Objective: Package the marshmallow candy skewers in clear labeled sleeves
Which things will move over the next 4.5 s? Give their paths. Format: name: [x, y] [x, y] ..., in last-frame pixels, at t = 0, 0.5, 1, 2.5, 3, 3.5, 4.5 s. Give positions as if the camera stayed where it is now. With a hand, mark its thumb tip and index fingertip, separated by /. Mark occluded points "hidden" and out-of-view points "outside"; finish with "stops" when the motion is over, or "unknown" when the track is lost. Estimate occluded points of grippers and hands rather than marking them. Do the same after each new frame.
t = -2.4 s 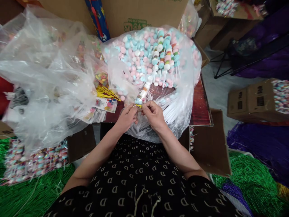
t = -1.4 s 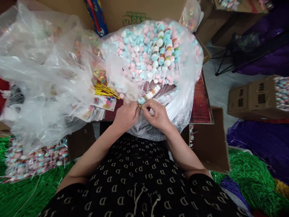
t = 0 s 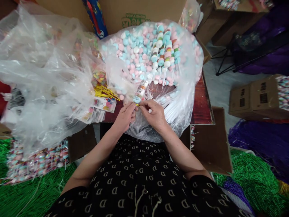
marshmallow skewer in printed sleeve: [140, 92] [142, 93] [144, 92] [136, 89] [140, 86] [135, 111] [130, 95]
gold twist tie: [137, 105] [138, 105] [140, 105] [135, 101] [136, 101] [142, 95] [135, 110]
left hand: [137, 102]/[135, 109] [138, 103]/[135, 110] [140, 102]/[138, 108] [136, 100]/[133, 106] [135, 104]/[139, 105] [122, 96]/[123, 94] [133, 101]/[134, 105]
right hand: [141, 106]/[138, 107] [141, 106]/[140, 107] [140, 102]/[142, 107] [137, 103]/[135, 102] [138, 101]/[138, 104] [140, 97]/[143, 101] [136, 110]/[136, 114]

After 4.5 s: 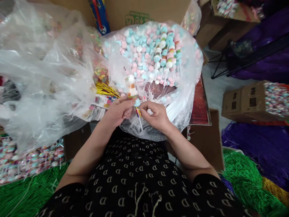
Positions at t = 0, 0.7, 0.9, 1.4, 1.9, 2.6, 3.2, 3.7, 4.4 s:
marshmallow skewer in printed sleeve: [134, 93] [189, 112] [223, 129] hidden hidden hidden hidden hidden hidden
clear printed sleeve: [104, 101] [104, 101] [104, 101] [104, 101] [104, 101] [107, 103] [110, 100] [141, 105] [150, 106]
left hand: [136, 99]/[137, 103] [148, 114]/[151, 102] [144, 105]/[147, 96] [109, 100]/[112, 98] [105, 99]/[107, 100] [104, 99]/[106, 100] [113, 100]/[111, 101] [142, 109]/[140, 96] [139, 104]/[133, 112]
right hand: [139, 108]/[138, 113] [190, 120]/[186, 124] [217, 134]/[215, 140] [217, 130]/[222, 127] [175, 111]/[173, 110] [163, 115]/[159, 114] [148, 111]/[144, 108] [147, 106]/[143, 102] [158, 101]/[156, 112]

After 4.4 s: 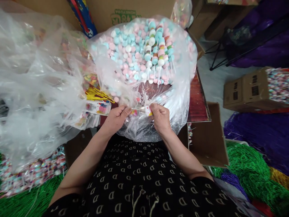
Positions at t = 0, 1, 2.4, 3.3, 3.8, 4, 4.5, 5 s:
clear printed sleeve: [140, 112] [140, 103] [72, 62] [106, 95] [116, 102] [123, 107] [119, 110] [123, 108]
blue and white marshmallow skewer: hidden hidden [145, 46] [146, 99] [148, 103] [148, 106] [143, 111] [144, 110]
left hand: [132, 108]/[126, 116] [135, 110]/[135, 111] [109, 97]/[110, 99] [115, 101]/[116, 102] [118, 102]/[120, 103] [122, 103]/[123, 105] stops
right hand: [150, 103]/[151, 114] [143, 99]/[143, 103] [146, 59]/[149, 68] [171, 104]/[168, 105] [174, 106]/[170, 107] [173, 108]/[170, 109] [167, 113]/[165, 116] [164, 116]/[163, 118]

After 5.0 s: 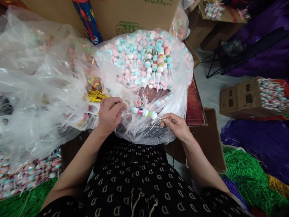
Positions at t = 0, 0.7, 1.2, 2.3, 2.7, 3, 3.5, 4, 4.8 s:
clear printed sleeve: [128, 108] [112, 97] [111, 89] [112, 92] [122, 87] [111, 94] [111, 93] [111, 93] [117, 97]
blue and white marshmallow skewer: [144, 113] [135, 109] [131, 104] [128, 106] [131, 101] [126, 105] [121, 101] stops
left hand: [123, 106]/[126, 106] [124, 99]/[92, 74] [122, 87]/[126, 85] [127, 90]/[128, 98] [136, 98]/[134, 98] [124, 90]/[123, 96] [128, 94]/[127, 104] [121, 92]/[122, 92] [128, 96]/[129, 102]
right hand: [163, 120]/[162, 121] [154, 120]/[150, 120] [147, 118]/[142, 118] [145, 120]/[141, 122] [144, 117]/[141, 120] [141, 118]/[138, 119] [140, 118]/[137, 119] [139, 120]/[136, 123] [137, 118]/[133, 120]

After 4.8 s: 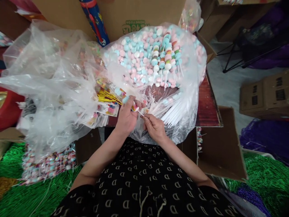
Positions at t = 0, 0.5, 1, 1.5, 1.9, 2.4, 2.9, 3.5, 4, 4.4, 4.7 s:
clear printed sleeve: [123, 96] [124, 98] [132, 96] [128, 95] [125, 96] [124, 96] [153, 105] [98, 91] [76, 96] stops
blue and white marshmallow skewer: [126, 99] [125, 99] [132, 96] [128, 95] [125, 96] [124, 96] [153, 107] [98, 92] [77, 97] stops
left hand: [133, 96]/[135, 101] [129, 95]/[131, 93] [143, 108]/[142, 113] [142, 109]/[140, 120] [130, 100]/[137, 100] [137, 105]/[138, 112] [153, 122]/[147, 130] [107, 105]/[110, 112] [86, 102]/[91, 112] stops
right hand: [143, 117]/[140, 119] [144, 118]/[140, 124] [144, 115]/[142, 118] [142, 114]/[140, 107] [142, 115]/[137, 110] [138, 118]/[135, 122] [148, 113]/[141, 110] [116, 101]/[114, 101] [115, 98]/[115, 99] [114, 96]/[115, 96] [113, 96]/[114, 97]

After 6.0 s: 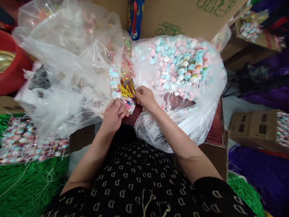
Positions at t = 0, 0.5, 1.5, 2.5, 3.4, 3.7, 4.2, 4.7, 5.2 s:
clear printed sleeve: [115, 84] [116, 84] [142, 90] [161, 104] [157, 101] [155, 100] [156, 102] [153, 100] [153, 97]
blue and white marshmallow skewer: [115, 86] [116, 86] [142, 90] [161, 104] [157, 101] [155, 100] [156, 102] [153, 100] [153, 97]
gold twist tie: [133, 88] [133, 89] [140, 104] [151, 117] [151, 112] [149, 112] [150, 112] [149, 109] [148, 109]
left hand: [121, 94]/[122, 104] [121, 93]/[123, 104] [141, 101]/[136, 109] [153, 114]/[148, 123] unknown
right hand: [136, 93]/[135, 94] [135, 93]/[135, 94] [144, 107]/[142, 109] [150, 113]/[146, 115] [151, 114]/[150, 115] [150, 112]/[148, 114] [153, 114]/[150, 117] [150, 112]/[147, 111] [150, 108]/[150, 112]

